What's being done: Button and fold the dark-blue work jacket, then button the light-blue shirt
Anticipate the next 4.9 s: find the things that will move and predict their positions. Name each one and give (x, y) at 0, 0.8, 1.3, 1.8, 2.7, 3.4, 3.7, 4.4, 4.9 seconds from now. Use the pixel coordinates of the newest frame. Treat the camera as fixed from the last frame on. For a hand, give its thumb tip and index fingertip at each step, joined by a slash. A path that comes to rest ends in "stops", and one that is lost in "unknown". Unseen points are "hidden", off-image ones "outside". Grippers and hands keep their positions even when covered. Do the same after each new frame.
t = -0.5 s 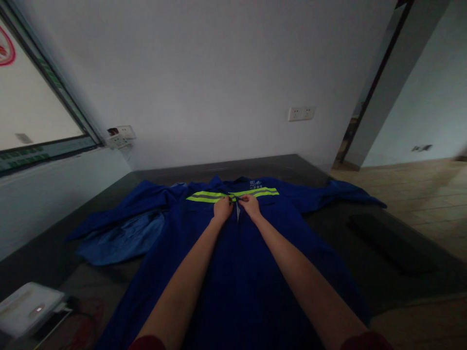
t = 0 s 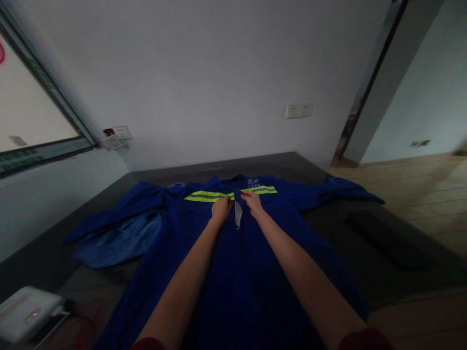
right hand: (240, 196)/(239, 193) (235, 200)/(232, 198) (234, 197)/(231, 200) (236, 200)/(233, 200) (236, 202)/(235, 203) (234, 203)/(234, 204) (234, 201)/(235, 203) (234, 199)/(235, 202) (238, 197)/(236, 194)

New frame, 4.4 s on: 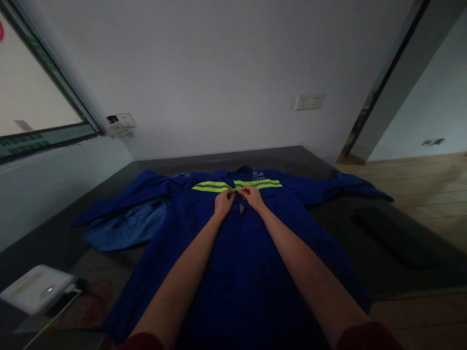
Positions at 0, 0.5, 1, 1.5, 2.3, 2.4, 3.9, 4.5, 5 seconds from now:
dark-blue work jacket with reflective stripes: (239, 231) (239, 231) (239, 231) (240, 230) (239, 224) (239, 223) (241, 220) stops
left hand: (234, 195)/(235, 196) (233, 191)/(235, 192) (231, 196)/(234, 190) (235, 197)/(235, 192) (235, 198)/(234, 189) (235, 197)/(234, 188) (202, 198)/(201, 191) (227, 292)/(226, 273) (190, 325)/(201, 327)
right hand: (238, 191)/(239, 194) (243, 189)/(241, 186) (235, 196)/(234, 188) (235, 195)/(235, 188) (235, 190)/(235, 184) (235, 189)/(235, 182) (282, 187)/(278, 183) (272, 258)/(272, 252) (305, 307)/(305, 312)

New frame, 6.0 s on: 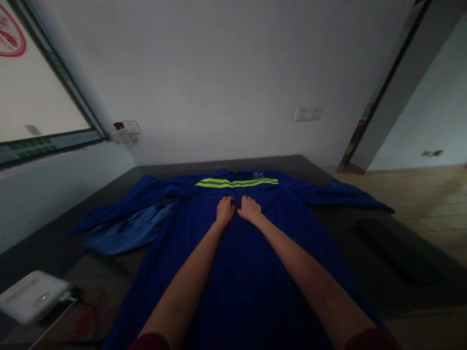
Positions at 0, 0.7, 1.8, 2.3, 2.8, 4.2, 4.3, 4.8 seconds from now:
right hand: (238, 208)/(242, 200) (244, 203)/(241, 201) (241, 203)/(239, 200) (240, 202)/(236, 201) (240, 205)/(238, 204) (239, 196)/(240, 199) stops

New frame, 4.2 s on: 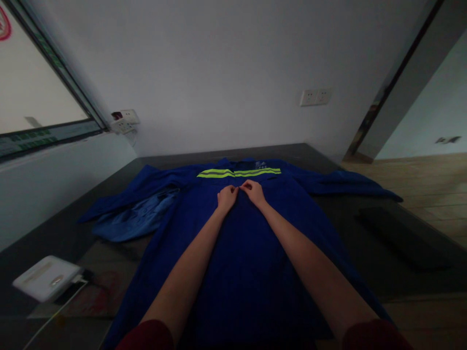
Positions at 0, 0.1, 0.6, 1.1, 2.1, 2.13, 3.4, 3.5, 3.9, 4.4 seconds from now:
left hand: (238, 187)/(237, 192) (237, 187)/(238, 191) (238, 190)/(238, 193) (240, 193)/(238, 194) (237, 192)/(238, 191) (237, 192)/(238, 191) (236, 198)/(237, 189) (235, 199)/(238, 194) (235, 220)/(239, 218) (238, 223)/(238, 220)
right hand: (241, 187)/(241, 189) (241, 186)/(242, 189) (242, 188)/(242, 189) (241, 188)/(243, 189) (242, 189)/(240, 190) (242, 189)/(240, 190) (251, 194)/(246, 187) (252, 192)/(247, 189) (239, 220)/(243, 220) (249, 227)/(248, 221)

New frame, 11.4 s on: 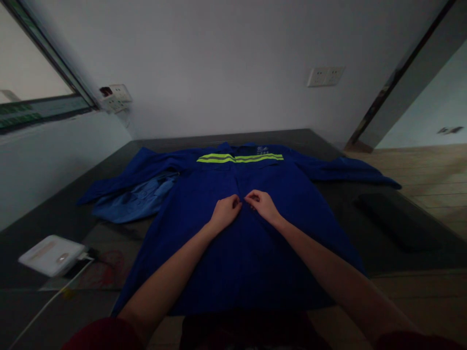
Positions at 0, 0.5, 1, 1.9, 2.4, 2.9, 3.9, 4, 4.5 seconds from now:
dark-blue work jacket with reflective stripes: (242, 200) (242, 200) (242, 200) (243, 194) (242, 191) stops
left hand: (241, 204)/(240, 207) (241, 203)/(243, 204) (240, 206)/(241, 207) (209, 193)/(209, 184) (213, 188)/(217, 182) (236, 206)/(240, 206) (242, 212)/(241, 208) (242, 212)/(241, 209) (243, 213)/(241, 215)
right hand: (245, 199)/(246, 201) (246, 200)/(247, 201) (248, 203)/(243, 202) (282, 192)/(282, 182) (280, 184)/(278, 176) (239, 222)/(247, 214) (256, 211)/(253, 208) stops

